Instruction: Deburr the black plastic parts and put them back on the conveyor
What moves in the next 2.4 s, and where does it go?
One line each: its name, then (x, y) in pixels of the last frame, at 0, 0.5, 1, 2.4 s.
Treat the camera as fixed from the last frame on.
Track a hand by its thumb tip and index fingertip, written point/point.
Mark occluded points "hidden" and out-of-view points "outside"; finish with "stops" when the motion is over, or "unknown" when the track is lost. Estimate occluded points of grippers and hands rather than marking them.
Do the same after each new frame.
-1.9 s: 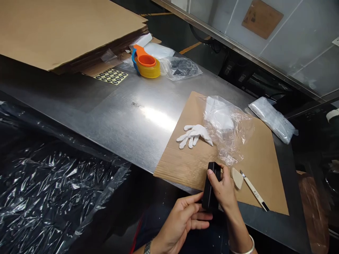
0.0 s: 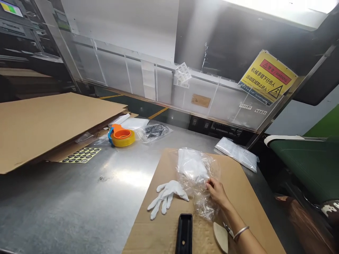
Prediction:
black plastic housing: (184, 235) (184, 235) (184, 235) outside
small clear plastic bag: (202, 189) (204, 195) (205, 203) (170, 237)
right hand: (204, 183)/(205, 183) (208, 173)/(205, 174) (209, 182)/(212, 185) outside

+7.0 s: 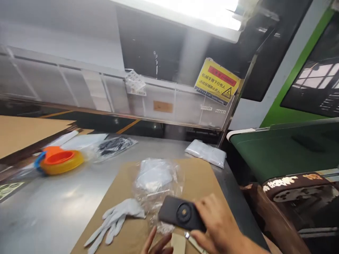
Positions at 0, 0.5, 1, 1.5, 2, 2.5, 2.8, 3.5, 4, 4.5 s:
black plastic housing: (182, 213) outside outside outside outside outside outside outside outside outside
beige wedge-shaped polishing pad: (179, 244) (173, 251) hidden outside outside outside outside outside outside outside
right hand: (193, 222)/(193, 203) outside/(171, 244) outside outside unknown

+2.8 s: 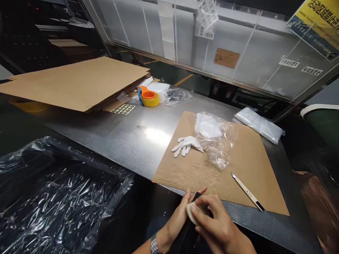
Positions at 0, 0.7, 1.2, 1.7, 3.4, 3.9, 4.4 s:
black plastic housing: (189, 224) (185, 214) (180, 209) (196, 210) (185, 190) stops
beige wedge-shaped polishing pad: (192, 212) (188, 233) (189, 239) (217, 182) (220, 180) stops
cream-handled deburring knife: (248, 192) (248, 192) (248, 192) (248, 192) hidden hidden (191, 247)
left hand: (192, 189)/(208, 191) (186, 183)/(197, 183) (178, 181)/(188, 180) (197, 192)/(198, 185) (175, 178)/(192, 185) (176, 179)/(191, 187) (176, 179)/(190, 187)
right hand: (206, 222)/(194, 205) (192, 246)/(184, 226) (193, 246)/(187, 232) (217, 186)/(217, 175) unknown

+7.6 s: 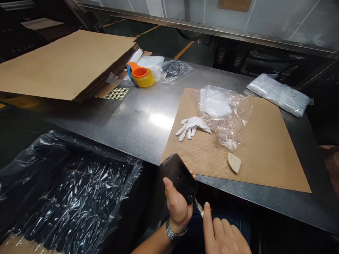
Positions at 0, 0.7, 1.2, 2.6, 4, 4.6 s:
black plastic housing: (179, 179) (188, 180) (189, 180) (193, 181) (194, 180) (206, 188)
cream-handled deburring knife: (202, 212) (213, 214) (212, 213) (217, 211) (227, 231) (275, 177)
left hand: (164, 177)/(185, 169) (178, 167)/(196, 171) (177, 168)/(196, 171) (184, 167)/(200, 173) (185, 167)/(203, 175) (202, 171)/(214, 182)
right hand: (215, 221)/(206, 205) (217, 219)/(214, 201) (216, 220)/(213, 203) (222, 215)/(223, 225) (221, 210)/(213, 231) (228, 186)/(223, 174)

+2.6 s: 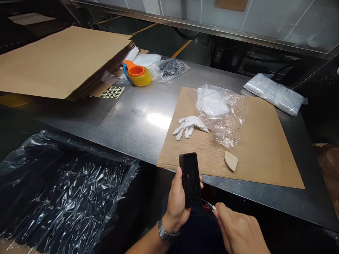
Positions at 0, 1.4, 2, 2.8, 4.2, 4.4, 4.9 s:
black plastic housing: (190, 180) (193, 179) (203, 188) (214, 216) (221, 218) (220, 216) (203, 168)
cream-handled deburring knife: (213, 208) (221, 227) (254, 169) stops
left hand: (181, 165)/(197, 171) (182, 166)/(201, 173) (199, 170)/(211, 180) (206, 183)/(220, 199) (206, 187)/(223, 205) (207, 187)/(223, 206) (204, 158)/(207, 159)
right hand: (219, 212)/(220, 222) (217, 208)/(210, 228) (225, 184)/(220, 172) (213, 194)/(208, 186) (228, 179)/(223, 195) (228, 180)/(224, 197) (236, 148)/(231, 156)

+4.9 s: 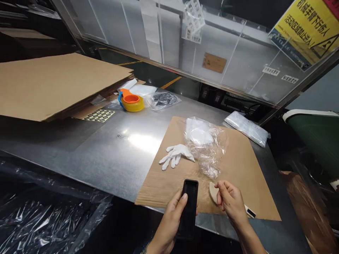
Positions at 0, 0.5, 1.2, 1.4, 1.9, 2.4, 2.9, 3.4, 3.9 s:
black plastic housing: (188, 208) (188, 175) (189, 158) (189, 158) (189, 158) (189, 158) (189, 188) (187, 229) (197, 228)
small clear plastic bag: hidden (198, 140) (203, 164) (200, 194) (194, 197) (193, 229) (171, 165) (183, 183) (184, 194)
left hand: (189, 193)/(192, 193) (186, 181)/(184, 169) (197, 172)/(194, 151) (204, 176)/(206, 167) (184, 184)/(186, 185) (185, 225)/(183, 230) (162, 173)/(166, 168) (173, 188)/(177, 187) (184, 207)/(190, 202)
right hand: (219, 180)/(215, 188) (201, 142)/(203, 142) (205, 165)/(205, 174) (205, 174)/(202, 188) (199, 195)/(203, 202) (198, 231)/(203, 236) (196, 191)/(195, 194) (193, 218)/(191, 231) (196, 213)/(193, 206)

